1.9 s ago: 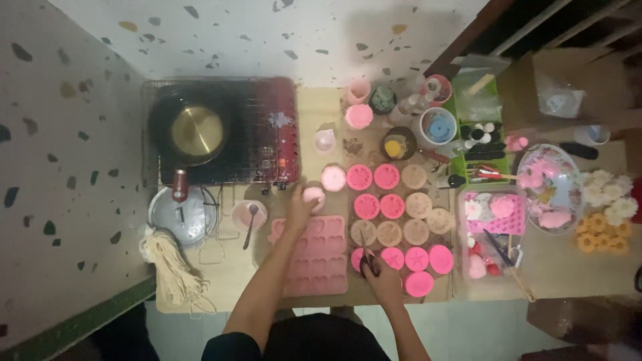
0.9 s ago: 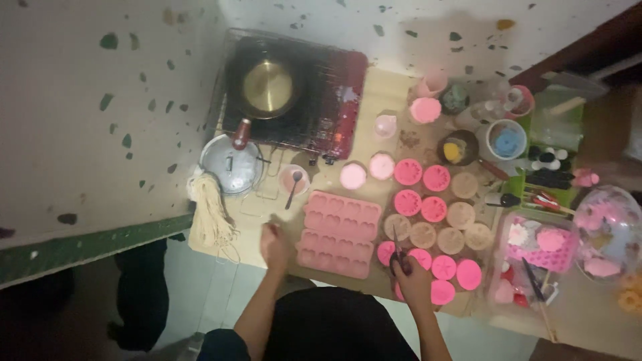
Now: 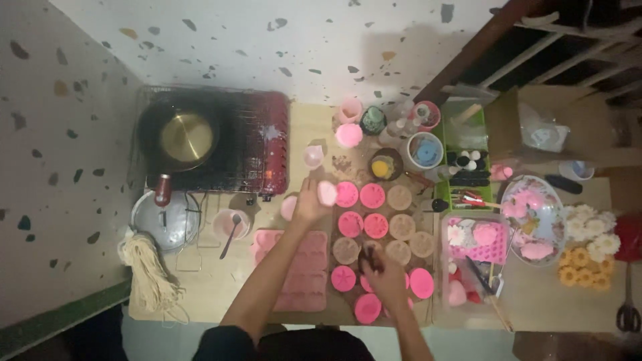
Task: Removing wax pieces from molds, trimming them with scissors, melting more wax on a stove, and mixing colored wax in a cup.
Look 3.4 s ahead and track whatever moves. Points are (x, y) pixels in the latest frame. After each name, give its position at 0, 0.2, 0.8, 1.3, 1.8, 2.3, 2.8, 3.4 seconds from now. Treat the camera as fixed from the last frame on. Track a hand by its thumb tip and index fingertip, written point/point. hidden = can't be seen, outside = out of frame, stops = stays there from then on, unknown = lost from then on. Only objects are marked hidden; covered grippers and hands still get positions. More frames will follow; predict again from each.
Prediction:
round pale pink mold: (326, 194) (342, 208) (349, 262) (346, 278) (296, 274) (225, 291) (324, 221) (320, 176)
black-handled scissors: (366, 253) (380, 238) (385, 277) (386, 291) (420, 294) (380, 306) (415, 330) (438, 315)
left hand: (330, 205)/(319, 178) (347, 226)/(338, 188) (355, 294)/(356, 242) (355, 309)/(364, 274) (306, 288)/(306, 269) (238, 291)/(213, 283) (326, 235)/(325, 219) (317, 183)/(316, 175)
right hand: (363, 262)/(370, 255) (381, 256)/(391, 245) (396, 304)/(410, 297) (398, 314)/(397, 302) (417, 299)/(426, 297) (380, 309)/(383, 316) (416, 333)/(409, 341) (432, 316)/(437, 324)

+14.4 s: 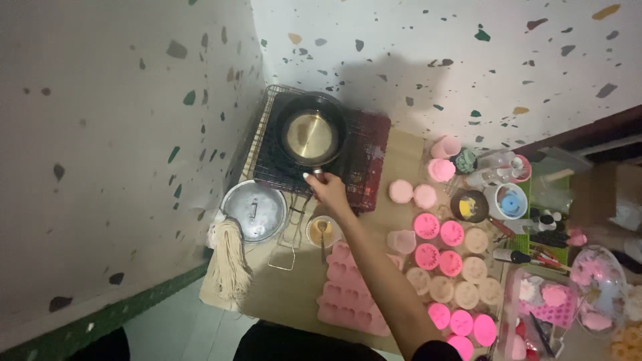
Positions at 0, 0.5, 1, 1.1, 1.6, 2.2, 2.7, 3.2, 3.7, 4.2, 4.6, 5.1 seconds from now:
black saucepan with red-brown handle: (312, 130) (333, 139) (428, 200) (438, 214) (454, 236) (451, 236) (454, 235) (456, 226) (362, 151) (326, 135) (320, 145) (320, 145)
right hand: (307, 176)/(312, 182) (326, 194)/(330, 200) (412, 259)/(416, 262) (421, 269)/(423, 272) (431, 284)/(435, 288) (428, 280)/(435, 287) (434, 281)/(440, 284) (439, 281)/(441, 284) (354, 209)/(357, 204) (307, 184)/(312, 190) (394, 228)/(428, 224) (399, 280)/(424, 265)

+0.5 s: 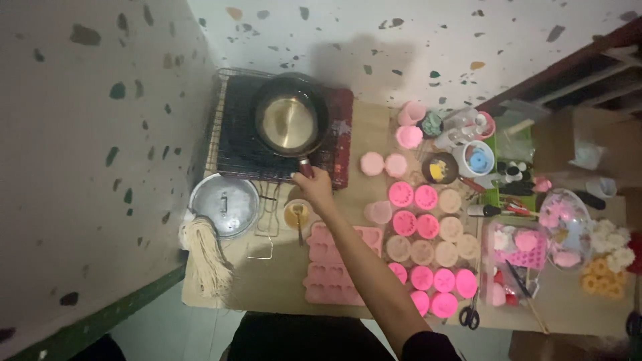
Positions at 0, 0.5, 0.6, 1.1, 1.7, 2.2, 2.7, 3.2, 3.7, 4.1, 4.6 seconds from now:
black saucepan with red-brown handle: (291, 116) (394, 165) (405, 177) (423, 197) (420, 197) (423, 195) (423, 186) (322, 125) (284, 113) (278, 124) (278, 124)
right hand: (294, 175)/(300, 179) (387, 225)/(391, 227) (397, 233)/(399, 235) (408, 245)/(412, 249) (405, 242)/(412, 248) (411, 243)/(417, 244) (415, 242)/(417, 244) (324, 185)/(327, 180) (273, 166)/(281, 172) (367, 198)/(399, 189) (376, 247)/(399, 229)

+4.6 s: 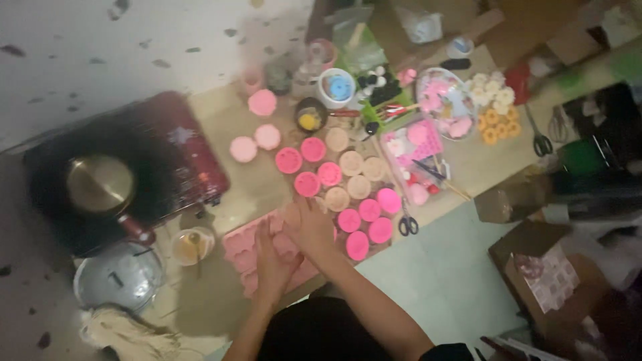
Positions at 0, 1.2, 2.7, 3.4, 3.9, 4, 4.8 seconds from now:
black-handled scissors: (406, 219) (408, 213) (439, 193) stops
translucent pink measuring cup: hidden (331, 235) (348, 231) (366, 229) (390, 220) (394, 220) (386, 227)
long thin metal spoon: (391, 172) (391, 172) (396, 200) (412, 194) (516, 217) (522, 225) (476, 252)
left hand: (303, 256)/(274, 226) (349, 241)/(331, 218) (369, 238)/(352, 213) (382, 233)/(365, 208) (400, 221)/(387, 197) (404, 221)/(391, 197) (395, 221)/(380, 198)
right hand: (285, 225)/(297, 197) (391, 210)/(393, 207) (401, 221)/(403, 218) (408, 208)/(410, 204) (544, 222)/(532, 217) (554, 227)/(541, 222) (531, 263)/(518, 255)

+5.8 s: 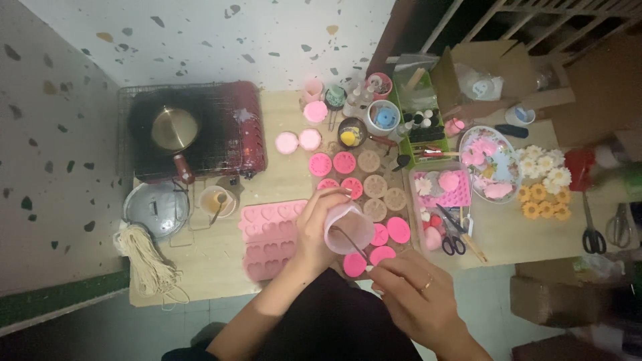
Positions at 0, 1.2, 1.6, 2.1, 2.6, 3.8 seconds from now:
translucent pink measuring cup: (348, 229) (346, 225) (349, 225) (348, 225) (347, 223) (350, 215)
long thin metal spoon: (358, 250) (371, 247) (370, 240) (365, 238) (371, 247) (382, 218)
right hand: (375, 281)/(376, 271) (400, 281)/(382, 267) (395, 276)/(383, 260) (385, 271)/(376, 255) (398, 282)/(391, 267) (420, 207)/(410, 213)

